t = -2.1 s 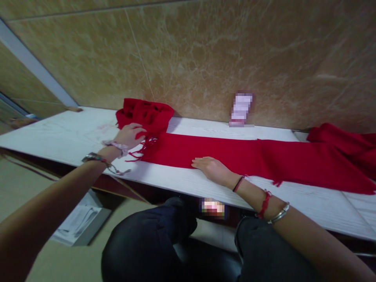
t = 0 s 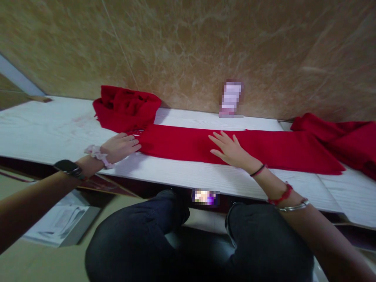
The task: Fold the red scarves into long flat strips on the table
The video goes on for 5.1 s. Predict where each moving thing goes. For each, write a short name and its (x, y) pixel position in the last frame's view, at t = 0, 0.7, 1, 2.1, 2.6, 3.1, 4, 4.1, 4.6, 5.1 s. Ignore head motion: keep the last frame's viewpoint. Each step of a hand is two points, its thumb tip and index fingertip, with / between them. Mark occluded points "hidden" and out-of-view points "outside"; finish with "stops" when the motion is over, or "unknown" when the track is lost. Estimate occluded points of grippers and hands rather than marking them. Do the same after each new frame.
red fringed scarf: (244, 146) (242, 144) (239, 144) (223, 151) (221, 146) stops
left hand: (133, 147)/(137, 150) (123, 140)/(129, 132) (104, 132)/(110, 129) (202, 137)/(202, 131) (186, 135)/(182, 127) (191, 149)/(192, 139) (201, 168)/(204, 153) unknown
right hand: (210, 154)/(207, 141) (219, 156)/(215, 146) (219, 155)/(215, 145) (212, 141)/(212, 132) (224, 139)/(226, 130) (219, 153)/(216, 142) (226, 159)/(220, 149) (229, 159)/(222, 150) (236, 166)/(230, 163) (238, 160)/(231, 160)

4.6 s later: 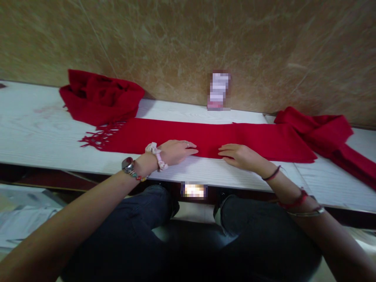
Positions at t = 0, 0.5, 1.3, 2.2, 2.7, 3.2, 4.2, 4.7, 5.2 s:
red fringed scarf: (209, 139) (209, 138) (210, 141) (218, 139) (213, 142) stops
left hand: (187, 155)/(197, 153) (195, 147)/(197, 148) (189, 156)/(198, 154) (178, 148)/(183, 139) (133, 148)/(139, 144) (119, 149)/(133, 143) (119, 147)/(129, 147) (105, 148)/(119, 146) (126, 146)/(131, 142)
right hand: (222, 158)/(216, 156) (224, 152)/(218, 153) (224, 157)/(220, 157) (194, 148)/(193, 137) (164, 155)/(160, 143) (160, 151)/(153, 149) (156, 151)/(157, 152) (164, 155)/(150, 154) (159, 154)/(155, 155)

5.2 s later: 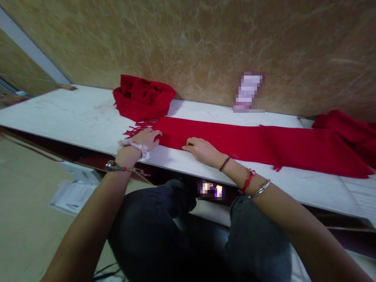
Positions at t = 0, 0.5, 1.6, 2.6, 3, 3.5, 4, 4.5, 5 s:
red fringed scarf: (244, 143) (244, 144) (242, 142) (243, 141) (243, 140) (242, 137) (234, 139) (230, 138) (277, 131)
left hand: (159, 139)/(162, 136) (173, 139)/(177, 135) (179, 133)/(180, 125) unknown
right hand: (187, 149)/(183, 150) (188, 150)/(181, 149) (195, 142)/(196, 131) (188, 150)/(186, 138) (214, 140)/(216, 129) (220, 152)/(217, 147) (203, 152)/(199, 152) (201, 147)/(201, 150) (342, 112)/(321, 100)

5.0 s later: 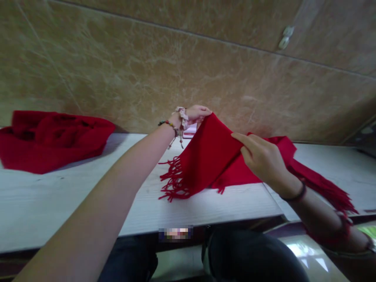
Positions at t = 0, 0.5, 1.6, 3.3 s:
red fringed scarf: (216, 159) (232, 169) (175, 168) (175, 168)
left hand: (214, 114)/(213, 117) (251, 154)/(248, 146) (172, 159)/(171, 150) (164, 152)/(161, 144)
right hand: (243, 145)/(232, 136) (275, 175)/(266, 164) (179, 155)/(181, 145) (176, 161)/(175, 152)

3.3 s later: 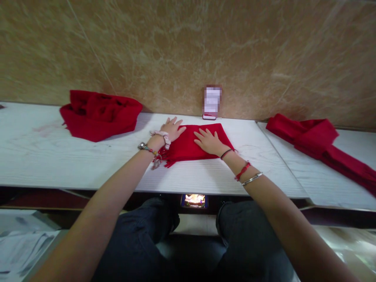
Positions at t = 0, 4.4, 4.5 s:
red fringed scarf: (195, 145) (185, 145) (185, 145)

